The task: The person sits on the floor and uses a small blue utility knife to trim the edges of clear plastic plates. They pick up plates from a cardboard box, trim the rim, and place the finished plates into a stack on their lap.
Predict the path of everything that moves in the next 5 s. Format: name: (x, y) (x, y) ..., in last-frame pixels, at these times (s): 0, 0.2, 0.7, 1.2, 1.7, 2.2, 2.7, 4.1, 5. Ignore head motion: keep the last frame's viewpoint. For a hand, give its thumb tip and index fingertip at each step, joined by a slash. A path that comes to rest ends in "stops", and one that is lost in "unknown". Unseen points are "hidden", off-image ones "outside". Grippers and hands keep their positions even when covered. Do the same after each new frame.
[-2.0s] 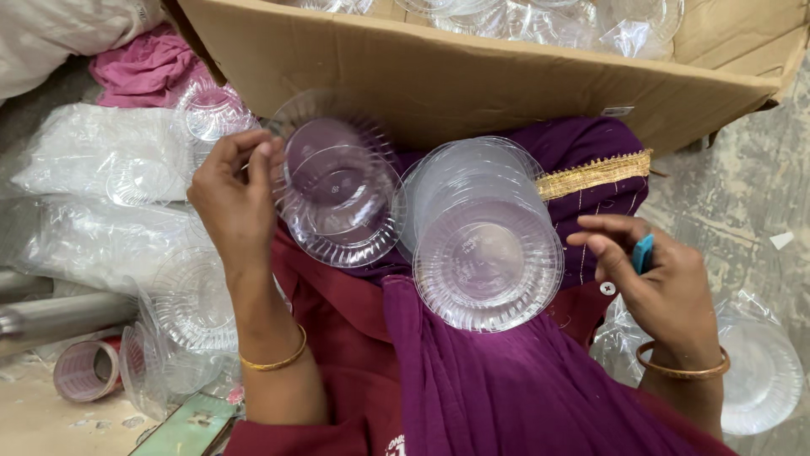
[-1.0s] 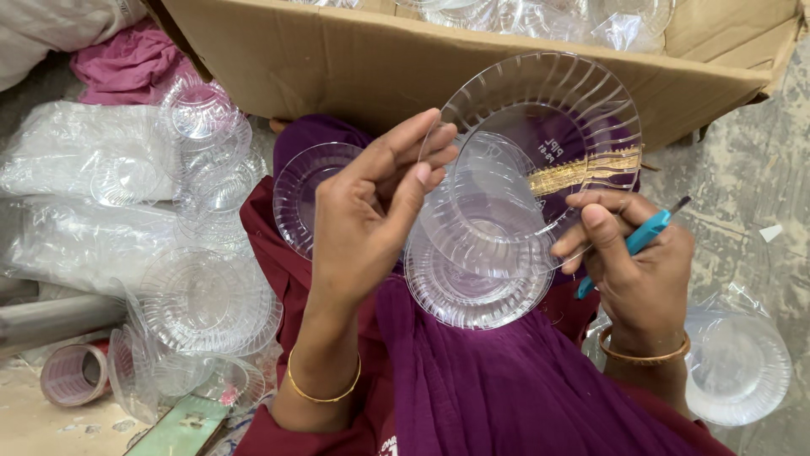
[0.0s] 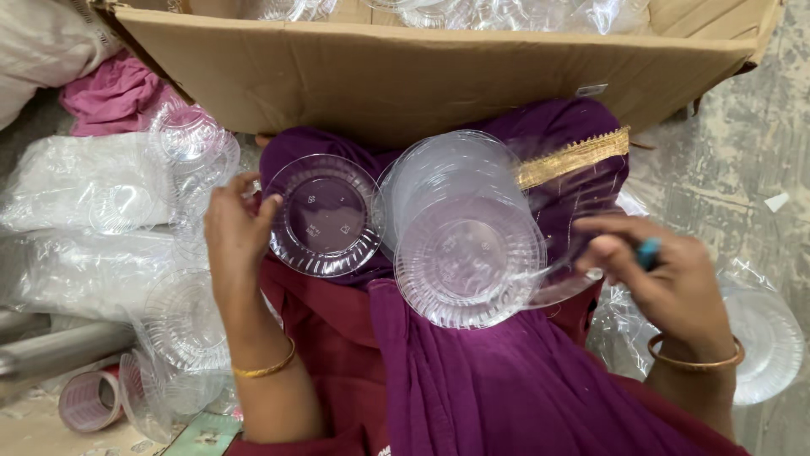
clear plastic plate: (496, 251) (466, 256) stops
clear plastic plate: (323, 214) (326, 213) (356, 172) (471, 352) (500, 376) (509, 381) (509, 381) (488, 375) (468, 376)
small blue utility knife: (647, 252) (637, 240) (633, 215) (608, 257) (600, 304) (600, 298) (603, 302) (611, 352) (593, 382)
left hand: (279, 194)/(258, 171) (286, 199)/(276, 191) (299, 148)/(284, 124) (483, 247)/(489, 244) (564, 285)/(555, 289) (582, 287)/(575, 290) (580, 289)/(571, 295) (537, 280)/(533, 287) (496, 274)/(497, 284)
right hand: (604, 234)/(592, 222) (592, 231)/(586, 217) (587, 199)/(579, 186) (612, 254)/(582, 219) (656, 446)/(580, 312) (666, 445)/(557, 310) (671, 442)/(558, 305) outside/(597, 349) (580, 445)/(567, 360)

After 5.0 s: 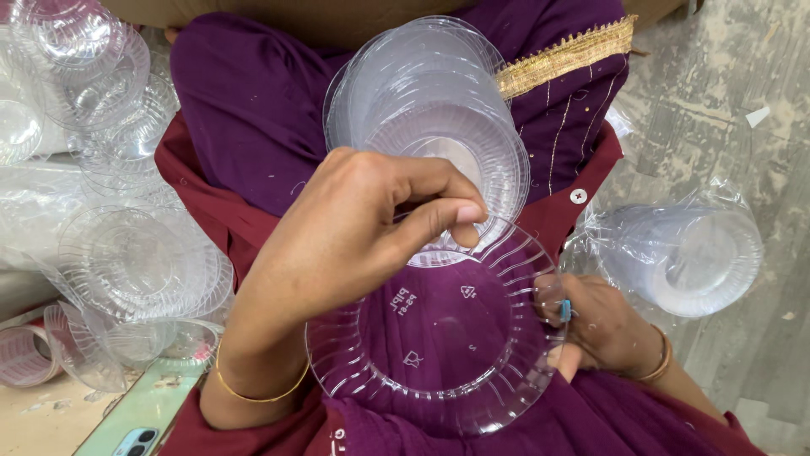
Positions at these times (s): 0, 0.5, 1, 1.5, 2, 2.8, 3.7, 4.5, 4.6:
clear plastic plate: (438, 322) (422, 258) (529, 24) (523, 26) (555, 28) (540, 20) (562, 39) (440, 95) (414, 134)
small blue utility knife: (564, 309) (611, 234) (646, 129) (637, 156) (644, 160) (605, 172) (642, 172) (559, 171) (561, 183)
left hand: (471, 205)/(471, 216) (439, 125)/(440, 133) (498, 124)/(468, 5) (481, 113)/(479, 28) (505, 124)/(512, 37) (509, 115)/(502, 29) (500, 128)/(518, 50) (360, 110)/outside (330, 119)/(323, 11)
right hand: (548, 368)/(540, 288) (614, 238)/(581, 236) (634, 84)/(628, 72) (587, 224)/(617, 171) (566, 229)/(623, 163) (576, 212)/(565, 165) (635, 175)/(623, 159) (530, 157)/(551, 73) (556, 181)/(545, 100)

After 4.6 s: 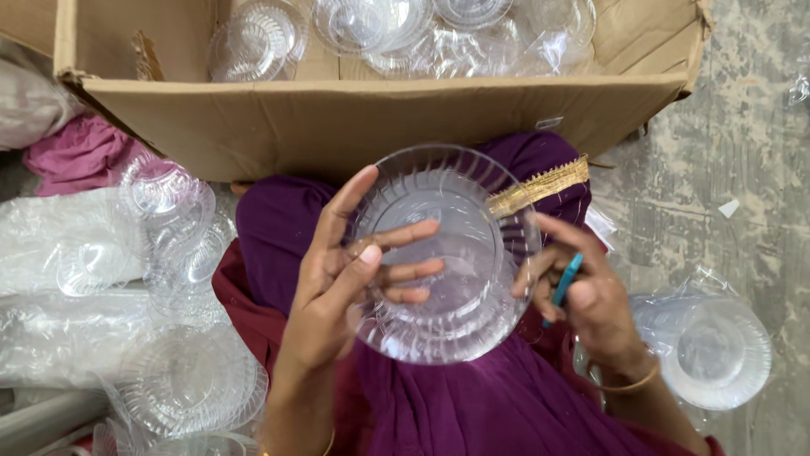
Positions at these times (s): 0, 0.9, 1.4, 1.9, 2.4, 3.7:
clear plastic plate: (439, 251) (467, 323) (452, 295) (460, 254) (461, 202) (471, 184)
small blue utility knife: (566, 281) (585, 286) (579, 295) (605, 242) (592, 248) (572, 274)
left hand: (376, 247)/(368, 172) (402, 279)/(423, 212) (385, 269)/(398, 191) (305, 248)/(356, 142) (514, 300)/(388, 197) (483, 253)/(428, 179)
right hand: (561, 280)/(540, 217) (590, 410)/(567, 286) (555, 356)/(551, 293) (556, 227)/(561, 189) (548, 221)/(572, 190) (537, 322)/(545, 241)

